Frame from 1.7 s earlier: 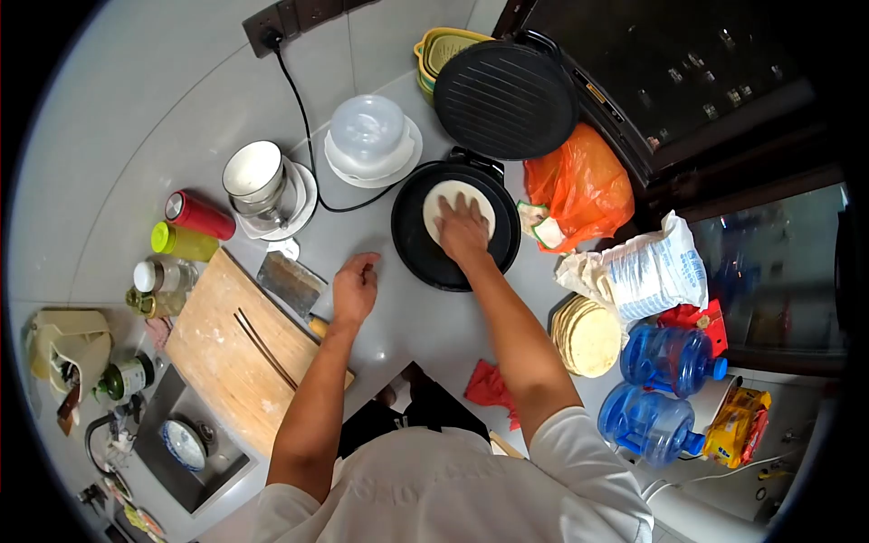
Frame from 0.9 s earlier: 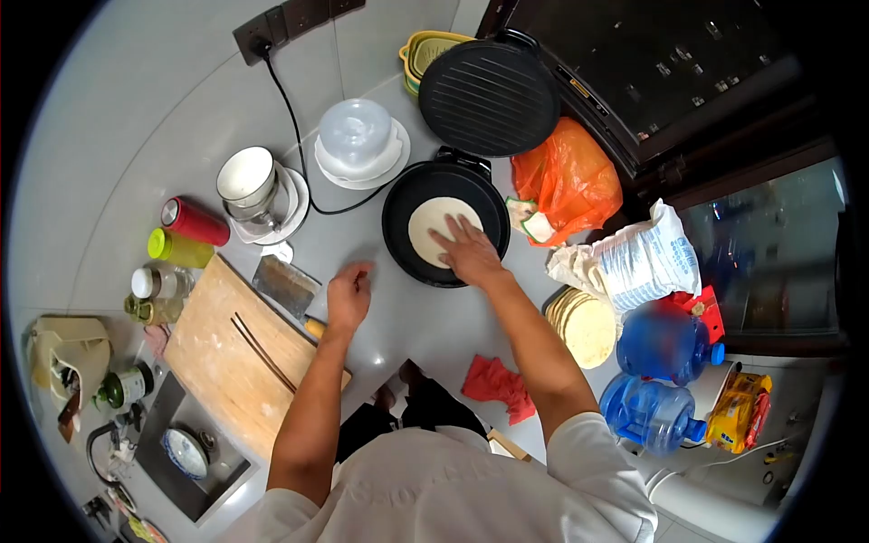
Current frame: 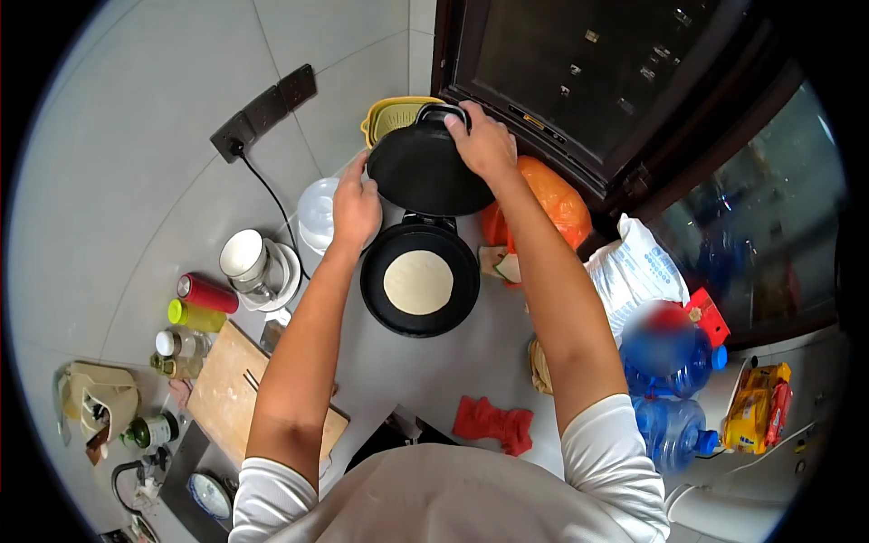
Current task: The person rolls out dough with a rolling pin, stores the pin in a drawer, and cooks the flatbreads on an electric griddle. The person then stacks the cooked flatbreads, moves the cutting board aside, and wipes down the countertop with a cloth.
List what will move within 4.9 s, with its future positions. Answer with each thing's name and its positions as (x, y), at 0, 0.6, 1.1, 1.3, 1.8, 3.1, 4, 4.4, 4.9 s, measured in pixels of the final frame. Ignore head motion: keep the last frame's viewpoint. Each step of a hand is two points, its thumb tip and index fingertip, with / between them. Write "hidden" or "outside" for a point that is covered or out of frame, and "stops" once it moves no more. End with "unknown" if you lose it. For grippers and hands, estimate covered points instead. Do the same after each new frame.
black electric griddle lid: (430, 166) (420, 276) stops
red cleaning cloth: (493, 425) (493, 425) (495, 425) (507, 423) (544, 439) (544, 439) (544, 439) (562, 444) (601, 384)
white cheesecloth: (557, 297) (557, 297) (557, 297) (557, 297) (557, 297) (559, 359) (542, 341) stops
left hand: (366, 183)/(363, 155) (342, 370)/(342, 346) (438, 432)/(449, 420) (472, 439)/(485, 424) (527, 398)/(538, 386) (540, 367)/(542, 350) (541, 331)/(521, 312) (530, 427)/(535, 410) (533, 419)/(541, 406)
right hand: (450, 120)/(467, 106) (415, 350)/(413, 339) (485, 447)/(483, 435) (507, 446)/(502, 432) (601, 406)/(601, 399) (595, 412)/(605, 400) (584, 369)/(597, 360) (559, 443)/(565, 431) (600, 369)/(610, 361)

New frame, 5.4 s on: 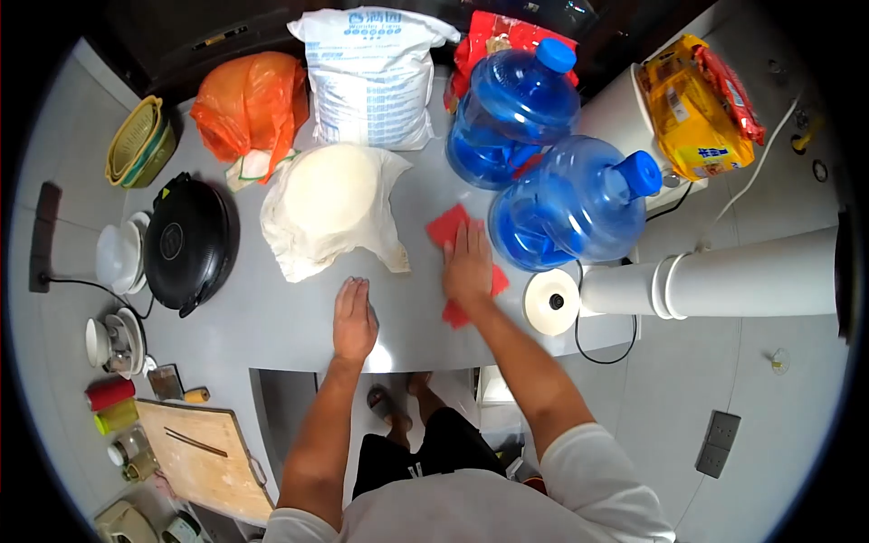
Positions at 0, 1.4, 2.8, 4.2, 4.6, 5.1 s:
red cleaning cloth: (464, 262) (276, 336) (236, 346) stops
wooden cutting board: (204, 456) (204, 456) (203, 460) (235, 488) (259, 525) outside
pair of dark chopsticks: (196, 443) (196, 443) (196, 443) (232, 485) (251, 521) outside
left hand: (364, 303)/(366, 283) (236, 425)/(219, 412) (241, 515)/(240, 514) outside/(279, 539) outside outside
right hand: (447, 245)/(466, 223) (254, 348)/(249, 316) (196, 440)/(180, 414) (219, 457)/(233, 449) (226, 497)/(239, 492) outside

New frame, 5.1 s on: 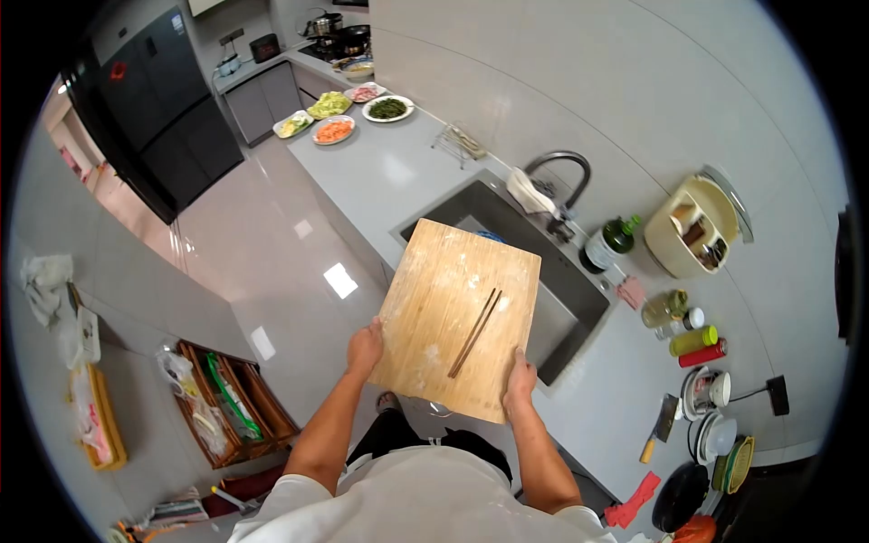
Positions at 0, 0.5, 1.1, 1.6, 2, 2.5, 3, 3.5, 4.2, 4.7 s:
wooden cutting board: (456, 319) (385, 233) (379, 189) (384, 176) stops
pair of dark chopsticks: (475, 333) (397, 245) (383, 197) (380, 182) stops
cleaver with yellow handle: (663, 425) (663, 425) (663, 425) (663, 425) (663, 425) (663, 425) (663, 425) (666, 422) (627, 405) (590, 353)
left hand: (376, 318)/(376, 334) (315, 224)/(318, 242) (327, 172)/(325, 183) (349, 165)/(356, 157) (425, 248)/(438, 244) (525, 408)/(539, 406) (612, 429)/(620, 426) (636, 416)/(640, 408) (567, 388)/(572, 377) (532, 345)/(533, 329)
right hand: (520, 348)/(514, 361) (433, 258)/(431, 274) (394, 215)/(401, 228) (381, 206)/(399, 217) (412, 299)/(421, 309) (492, 446)/(495, 447) (601, 466)/(602, 467) (651, 444)/(659, 445) (606, 436)/(616, 432) (581, 393)/(591, 382)

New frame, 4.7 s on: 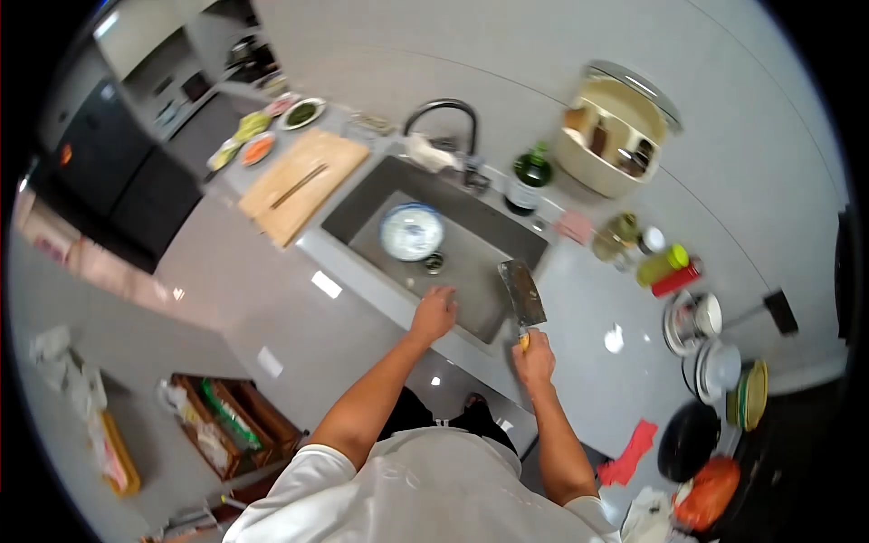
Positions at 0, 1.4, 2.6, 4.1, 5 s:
cleaver with yellow handle: (523, 300) (296, 182) stops
white paper tissue: (614, 339) (614, 339) (613, 341) (441, 298) (307, 424)
left hand: (449, 303)/(448, 287) (373, 196)/(378, 185) (614, 329)/(622, 324) (421, 290)/(426, 292) (302, 432)/(303, 427)
right hand: (517, 346)/(528, 332) (382, 232)/(394, 227) (616, 351)/(620, 350) (439, 297)/(439, 297) (305, 421)/(307, 424)

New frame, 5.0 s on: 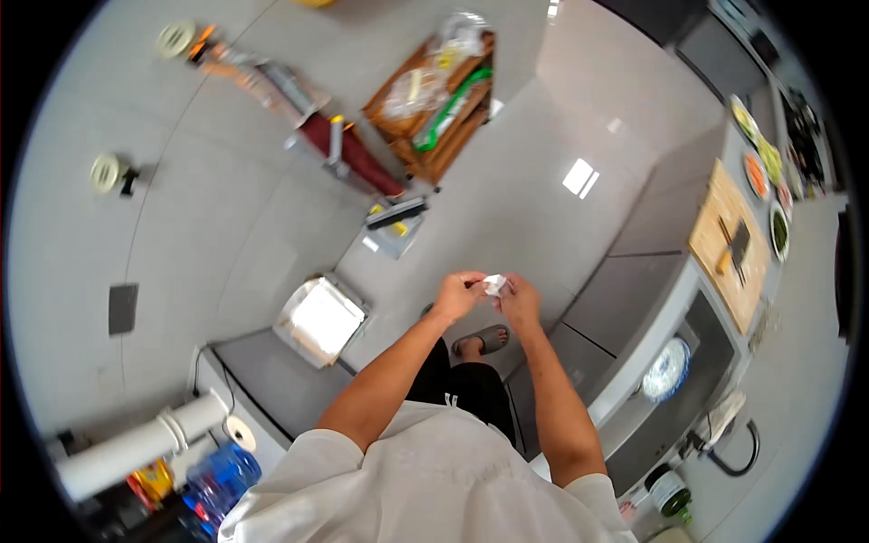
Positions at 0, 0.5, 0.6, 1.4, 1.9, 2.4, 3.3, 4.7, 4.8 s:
white paper tissue: (494, 285) (323, 303) (320, 302) (658, 113) (700, 34) (734, 42) hidden hidden hidden
left hand: (485, 282)/(489, 279) (337, 299)/(344, 295) (344, 296)/(348, 292) (605, 132)/(605, 127) (673, 52)/(673, 54) (714, 50)/(714, 52) (746, 106)/(747, 112) (654, 312)/(644, 322) (624, 355)/(615, 363)
right hand: (500, 286)/(495, 286) (358, 302)/(358, 300) (352, 300)/(351, 300) (622, 141)/(615, 141) (683, 67)/(679, 66) (718, 62)/(717, 63) (732, 108)/(731, 113) (622, 229)/(616, 236) (590, 273)/(586, 280)

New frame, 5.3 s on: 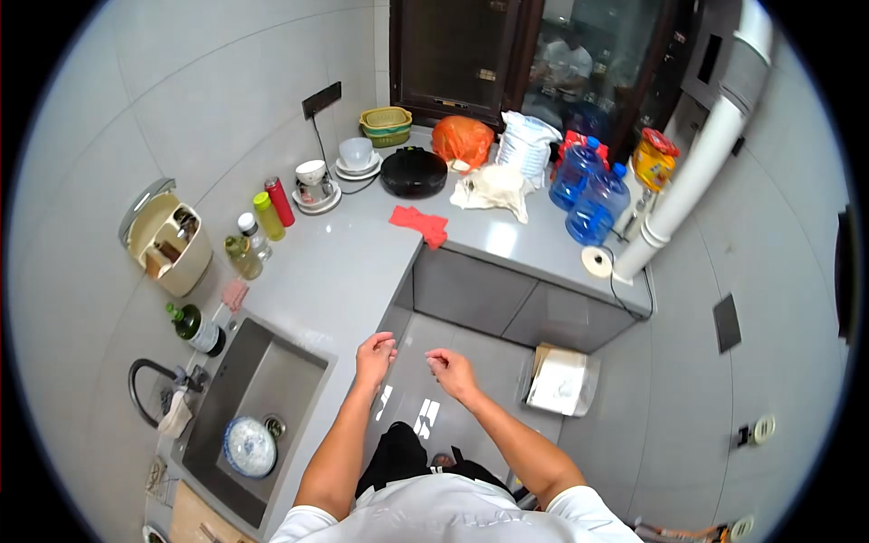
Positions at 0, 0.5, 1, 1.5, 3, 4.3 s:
red cleaning cloth: (421, 224) (421, 224) (417, 222) (439, 175) (404, 176) (412, 172)
left hand: (391, 340)/(392, 334) (396, 248)/(396, 247) (398, 223)/(398, 219) (415, 179)/(411, 172) (406, 182)/(410, 187) (407, 183)/(411, 187)
right hand: (430, 360)/(428, 355) (423, 235)/(421, 233) (425, 215)/(423, 212) (437, 174)/(436, 165) (410, 172)/(405, 170) (419, 169)/(414, 165)

